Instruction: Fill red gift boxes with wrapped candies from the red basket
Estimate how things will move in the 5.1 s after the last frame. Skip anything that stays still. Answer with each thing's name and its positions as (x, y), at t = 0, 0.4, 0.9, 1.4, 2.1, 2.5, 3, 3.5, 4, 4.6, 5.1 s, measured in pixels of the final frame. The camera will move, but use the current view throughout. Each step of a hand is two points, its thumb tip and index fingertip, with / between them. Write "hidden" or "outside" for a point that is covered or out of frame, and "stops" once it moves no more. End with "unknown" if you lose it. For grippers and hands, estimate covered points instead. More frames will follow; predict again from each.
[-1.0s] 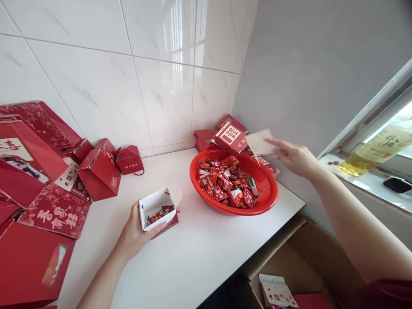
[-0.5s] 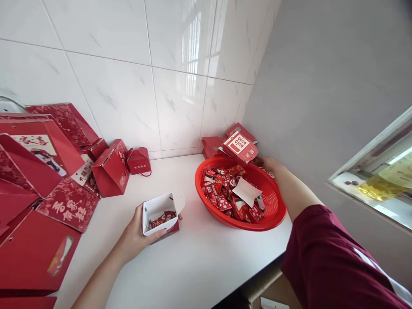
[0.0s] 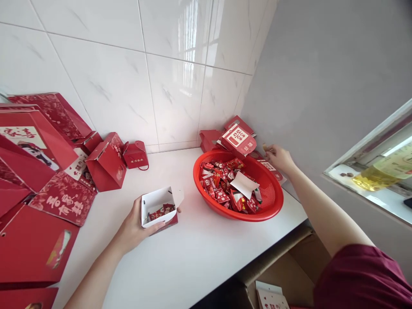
red gift box with rounded flaps and gold emblem: (159, 210) (151, 200) (138, 229) stops
white card with red print: (245, 185) (245, 185) (229, 173) (150, 176) (136, 184) (138, 186) (134, 183) (133, 190) (130, 202) (130, 205) (128, 200)
gold ribbon strip: (268, 149) (260, 169) (266, 158) (181, 168) (145, 161) (150, 162) (149, 162) (152, 165) (153, 169) (159, 170) (165, 169)
left hand: (164, 219)/(155, 198) (155, 212)/(126, 187) (147, 217)/(150, 202) (137, 180)/(145, 176) (139, 193)/(138, 170) (132, 182)/(141, 166) (136, 187)/(144, 174) (134, 193)/(141, 188) (130, 196)/(134, 193) (132, 200)/(136, 197) (129, 194)/(135, 189)
right hand: (268, 153)/(266, 150) (262, 178)/(255, 171) (256, 179)/(250, 177) (184, 197)/(163, 187) (142, 180)/(141, 167) (146, 177)/(149, 174) (142, 182)/(147, 177) (145, 190)/(139, 181) (142, 192)/(128, 191) (146, 194)/(133, 198) (143, 195)/(134, 202)

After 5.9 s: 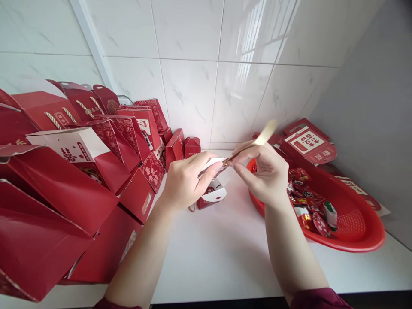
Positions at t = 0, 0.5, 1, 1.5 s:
gold ribbon strip: (263, 136) (250, 143) stops
right hand: (233, 163)/(236, 167) (228, 162)/(230, 163) (235, 165)/(245, 168) (234, 164)/(242, 169)

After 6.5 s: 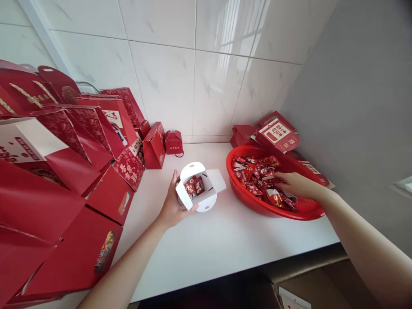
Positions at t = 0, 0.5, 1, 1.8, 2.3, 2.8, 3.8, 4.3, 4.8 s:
red gift box with rounded flaps and gold emblem: (197, 188) (204, 195) (201, 190) (188, 184) (190, 191) (190, 187) (193, 190) (191, 193) (191, 181)
left hand: (198, 204)/(175, 171) (199, 211)/(195, 178) (196, 207)/(188, 175) (187, 196)/(182, 178) (191, 202)/(190, 187) (187, 194)/(171, 170) (188, 191)/(173, 170) (195, 202)/(188, 184) (188, 191)/(189, 173)

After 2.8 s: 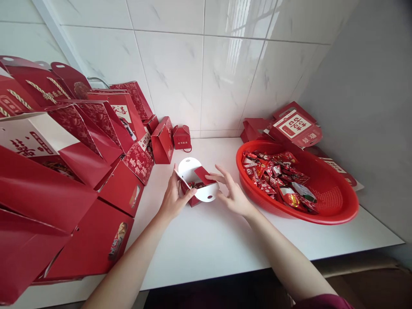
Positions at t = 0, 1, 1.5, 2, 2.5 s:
red gift box with rounded flaps and gold emblem: (198, 183) (201, 185) (198, 188) (199, 176) (203, 148)
left hand: (195, 189)/(178, 165) (195, 187)/(180, 165) (203, 198)/(196, 180) (196, 187)/(196, 169) (185, 165)/(184, 159)
right hand: (217, 192)/(217, 165) (208, 182)/(209, 166) (208, 184)/(203, 175) (197, 189)/(201, 171) (196, 154)/(210, 142)

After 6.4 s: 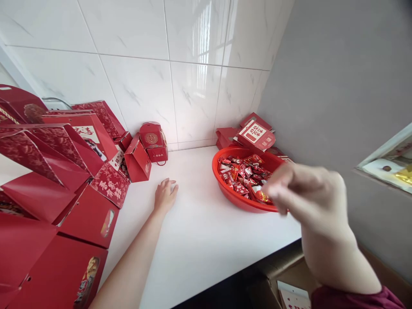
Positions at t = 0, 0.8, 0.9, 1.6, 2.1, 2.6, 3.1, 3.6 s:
red gift box with cream label and cord handle: (256, 135) (256, 135) (256, 135) (214, 140) (172, 201) (169, 208) (178, 200) (163, 191)
white card with red print: hidden hidden hidden hidden (180, 200) (169, 200) (180, 190) (176, 193)
left hand: (176, 186)/(176, 182) (177, 186)/(177, 183) (177, 186)/(177, 183) (170, 183)/(169, 180) (154, 186)/(157, 179) (156, 207)/(164, 187) (164, 203)/(171, 187) (161, 198)/(159, 181)
right hand: (272, 183)/(280, 206) (263, 173)/(264, 171) (261, 164)/(265, 165) (238, 150)/(234, 148) (194, 199)/(186, 190) (189, 202)/(189, 201) (186, 185)/(187, 185) (198, 207)/(188, 210)

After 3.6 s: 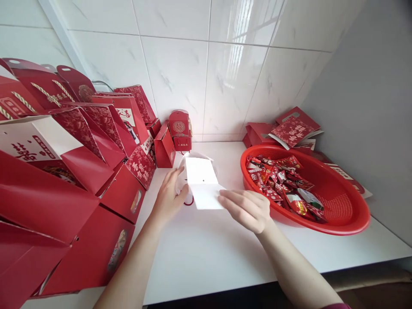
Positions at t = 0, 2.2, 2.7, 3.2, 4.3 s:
red gift box with cream label and cord handle: (187, 179) (188, 175) (188, 175) (188, 175) (209, 189)
right hand: (227, 202)/(217, 204) (214, 203)/(210, 205) (210, 203)/(206, 203) (216, 185)/(222, 202) (220, 174)/(213, 167)

